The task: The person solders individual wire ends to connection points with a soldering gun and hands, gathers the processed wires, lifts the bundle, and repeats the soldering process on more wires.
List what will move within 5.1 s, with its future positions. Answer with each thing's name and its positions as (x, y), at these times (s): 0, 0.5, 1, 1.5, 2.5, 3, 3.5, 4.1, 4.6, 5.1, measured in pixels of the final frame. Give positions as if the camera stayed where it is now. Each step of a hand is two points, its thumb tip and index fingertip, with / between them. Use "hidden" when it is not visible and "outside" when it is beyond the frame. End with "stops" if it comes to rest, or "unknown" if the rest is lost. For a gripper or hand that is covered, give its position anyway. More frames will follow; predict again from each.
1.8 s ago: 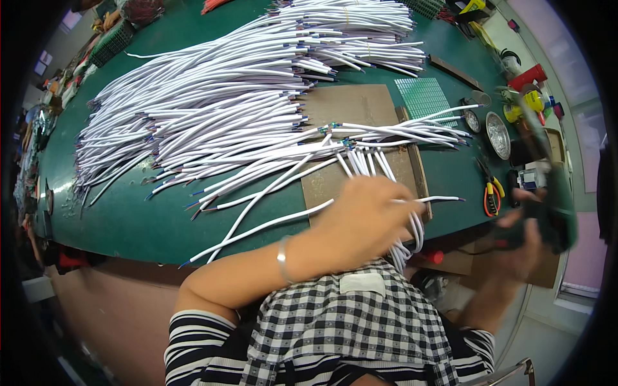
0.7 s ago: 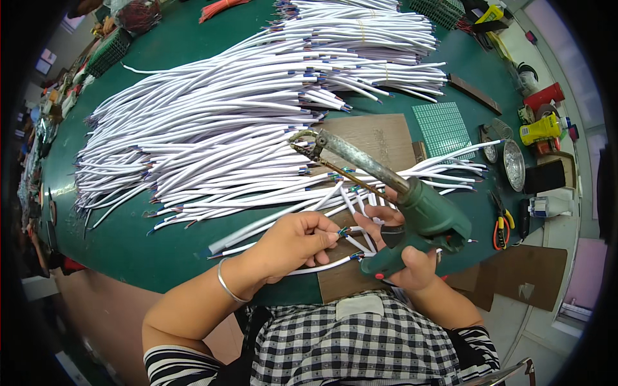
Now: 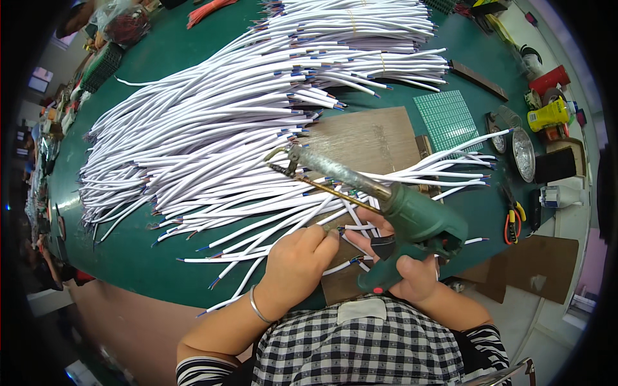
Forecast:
green soldering gun: (409, 212) (393, 210) (441, 224) (424, 283) (418, 281) (421, 285) (449, 271) (456, 200) (455, 170) (431, 173)
white branched wire assembly: (341, 230) (338, 231) (337, 231) (339, 231) (338, 232) (338, 233) (339, 232) (364, 258) stops
white branched wire assembly: (339, 189) (339, 189) (339, 189) (339, 189) (339, 189) (339, 189) (339, 189) (339, 189) (339, 189) (338, 211)
left hand: (328, 248)/(332, 239) (324, 248)/(333, 240) (322, 250)/(330, 239) (322, 256)/(334, 235) (322, 255)/(335, 235) (321, 255)/(334, 235) (321, 254)/(332, 236) (346, 271)/(353, 261) (318, 196)/(322, 182) (332, 224)/(322, 203)
right hand: (399, 262)/(383, 201) (385, 254)/(368, 214) (413, 279)/(393, 252) (413, 294)/(415, 279) (410, 300)/(415, 268) (407, 302)/(413, 277) (429, 298)/(424, 264) (449, 239)/(439, 194) (445, 219)/(434, 162) (426, 220)/(406, 159)

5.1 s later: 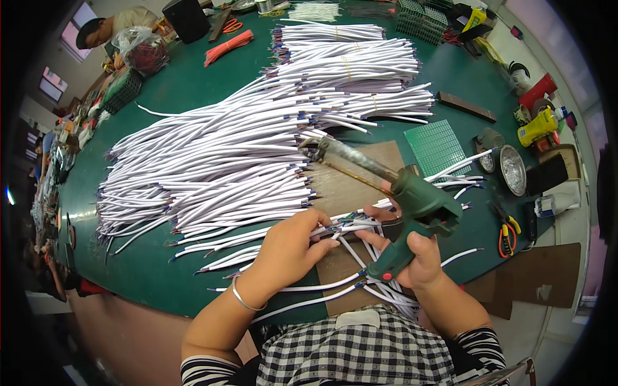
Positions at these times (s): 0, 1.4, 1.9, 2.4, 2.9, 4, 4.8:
green soldering gun: (413, 196) (400, 197) (405, 201) (418, 201) (419, 209) (473, 212) (401, 197)
left hand: (332, 245)/(324, 227) (326, 258)/(325, 247) (324, 224)/(319, 221) (321, 228)/(321, 222) (319, 221)/(327, 211) (357, 204)/(361, 195) (322, 248)/(318, 240)
right hand: (409, 235)/(393, 187) (393, 234)/(389, 193) (398, 238)/(390, 191) (412, 236)/(404, 192) (413, 246)/(406, 203) (468, 249)/(452, 206) (404, 230)/(394, 192)

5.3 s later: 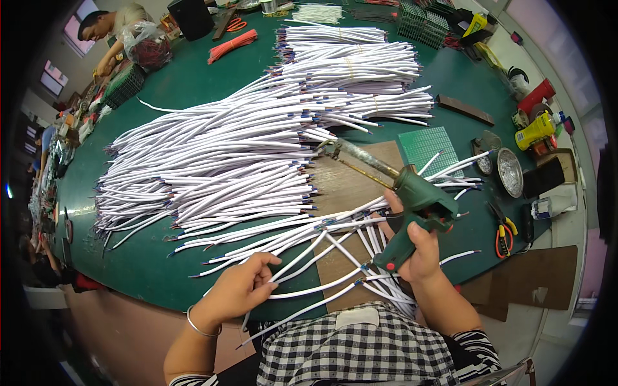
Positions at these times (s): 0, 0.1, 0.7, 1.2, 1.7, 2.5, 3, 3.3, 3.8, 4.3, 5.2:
green soldering gun: (415, 190) (422, 189) (421, 175) (415, 171) (428, 174) (480, 251) (568, 203) (597, 185) (549, 206) (552, 273) (465, 182)
white branched wire assembly: (358, 282) (358, 282) (358, 282) (358, 282) (358, 282) (358, 282) (368, 270) (381, 272) (394, 333) (390, 304) (368, 270)
white branched wire assembly: (364, 267) (364, 267) (364, 267) (364, 267) (364, 267) (364, 267) (370, 257) (384, 264) (397, 328) (394, 297) (374, 260)
white branched wire assembly: (324, 232) (322, 233) (316, 229) (317, 219) (317, 237) (322, 252) (327, 263) (324, 279) (325, 239) (334, 237) (334, 237)
left hand: (275, 290)/(275, 261) (262, 291)/(266, 266) (285, 268)/(281, 245) (235, 291)/(239, 276) (264, 243)/(283, 200) (359, 187)/(361, 153) (380, 270)/(375, 237) (386, 272)/(385, 256) (389, 325)/(398, 320) (393, 297)/(393, 284) (356, 294)/(352, 256)
right hand: (406, 225)/(406, 189) (413, 220)/(413, 185) (418, 192)/(408, 162) (408, 190)/(405, 163) (423, 188)/(416, 173) (486, 264)/(468, 253) (574, 216)/(551, 199) (601, 206)/(570, 203) (558, 230)/(538, 222) (552, 299)/(540, 281) (481, 207)/(451, 201)

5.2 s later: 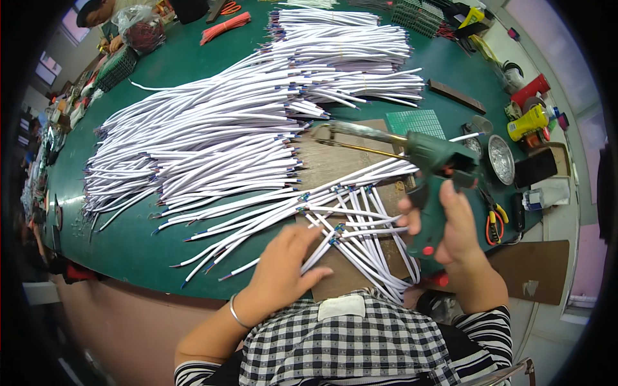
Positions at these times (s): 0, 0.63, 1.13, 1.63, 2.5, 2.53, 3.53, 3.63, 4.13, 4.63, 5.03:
green soldering gun: (430, 156) (402, 178) (378, 167) (356, 167) (403, 262) (403, 262) (398, 271) (398, 271) (428, 251) (408, 186) (342, 164)
white branched wire assembly: (334, 240) (319, 253) stops
white branched wire assembly: (339, 230) (322, 243) stops
white branched wire assembly: (303, 208) (302, 213) (314, 210) (311, 208) (311, 214) (311, 214) (307, 217) (307, 218) (306, 219) (312, 226) (314, 231)
left hand: (326, 267)/(320, 228) (287, 232)/(285, 214) (307, 223)/(306, 211) (301, 227)/(303, 218) (298, 235)/(304, 221) (298, 235)/(304, 221) (296, 239)/(304, 224) (296, 239)/(304, 225) (295, 239)/(304, 226) (302, 243)/(309, 232) (294, 227)/(293, 214)
right hand: (446, 180)/(418, 175) (412, 208)/(383, 199) (387, 193)/(361, 185) (363, 197)/(342, 186) (393, 274)/(391, 273) (393, 273)/(391, 272) (388, 285)/(384, 272) (389, 285)/(385, 271) (403, 282)/(399, 264) (401, 223)/(391, 189) (346, 201)/(337, 164)

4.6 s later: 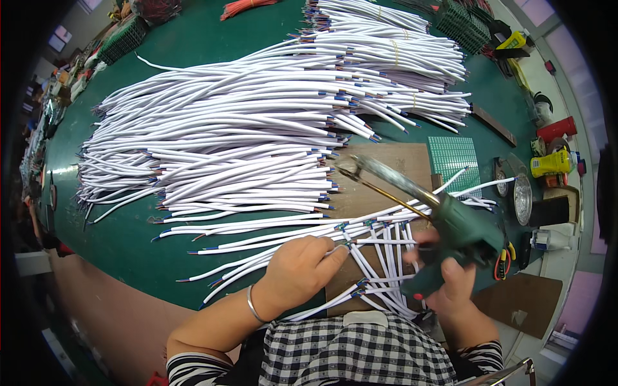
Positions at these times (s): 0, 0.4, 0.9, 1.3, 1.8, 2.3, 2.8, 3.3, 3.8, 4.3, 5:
green soldering gun: (456, 222) (393, 187) (411, 195) (395, 199) (405, 205) (426, 280) (418, 282) (416, 283) (465, 252) (444, 187) (465, 206)
white branched wire assembly: (343, 227) (340, 227) (347, 233) (346, 233) (343, 235) (344, 232) (343, 233) (343, 233) (343, 233) (351, 238) (376, 261)
left hand: (332, 260)/(341, 250) (324, 242)/(327, 229) (337, 242)/(335, 237) (329, 246)/(337, 236) (326, 253)/(335, 236) stops
right hand: (446, 263)/(435, 218) (395, 232)/(385, 184) (406, 244)/(397, 190) (389, 243)/(379, 198) (401, 251)/(382, 214) (420, 296)/(414, 288) (412, 308)/(408, 289) (415, 304)/(408, 290) (451, 282)/(447, 242) (450, 220)/(429, 190) (460, 242)/(451, 196)

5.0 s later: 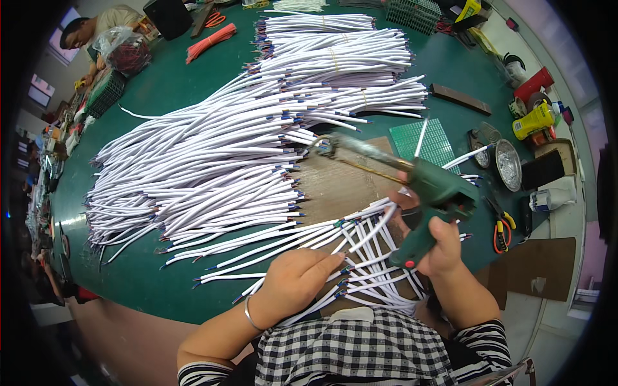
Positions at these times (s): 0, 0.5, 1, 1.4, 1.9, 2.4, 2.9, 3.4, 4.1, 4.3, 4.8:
green soldering gun: (431, 185) (430, 179) (414, 178) (395, 186) (387, 207) (412, 216) (418, 277) (418, 276) (419, 278) (456, 256) (395, 177)
white branched wire assembly: (340, 223) (338, 226) (348, 231) (351, 232) (338, 231) (334, 235) (336, 237) stops
left hand: (330, 266)/(340, 254) (323, 241)/(317, 233) (339, 244)/(341, 240) (337, 247)/(341, 236) (324, 249)/(329, 239) (322, 257)/(329, 241) stops
right hand: (430, 222)/(417, 179) (434, 214)/(417, 175) (421, 214)/(397, 169) (399, 224)/(385, 183) (387, 243)/(371, 206) (409, 255)/(390, 214) (415, 289)/(410, 287) (413, 299)/(410, 275) (414, 302)/(410, 283) (434, 292)/(429, 257) (407, 208)/(382, 183)

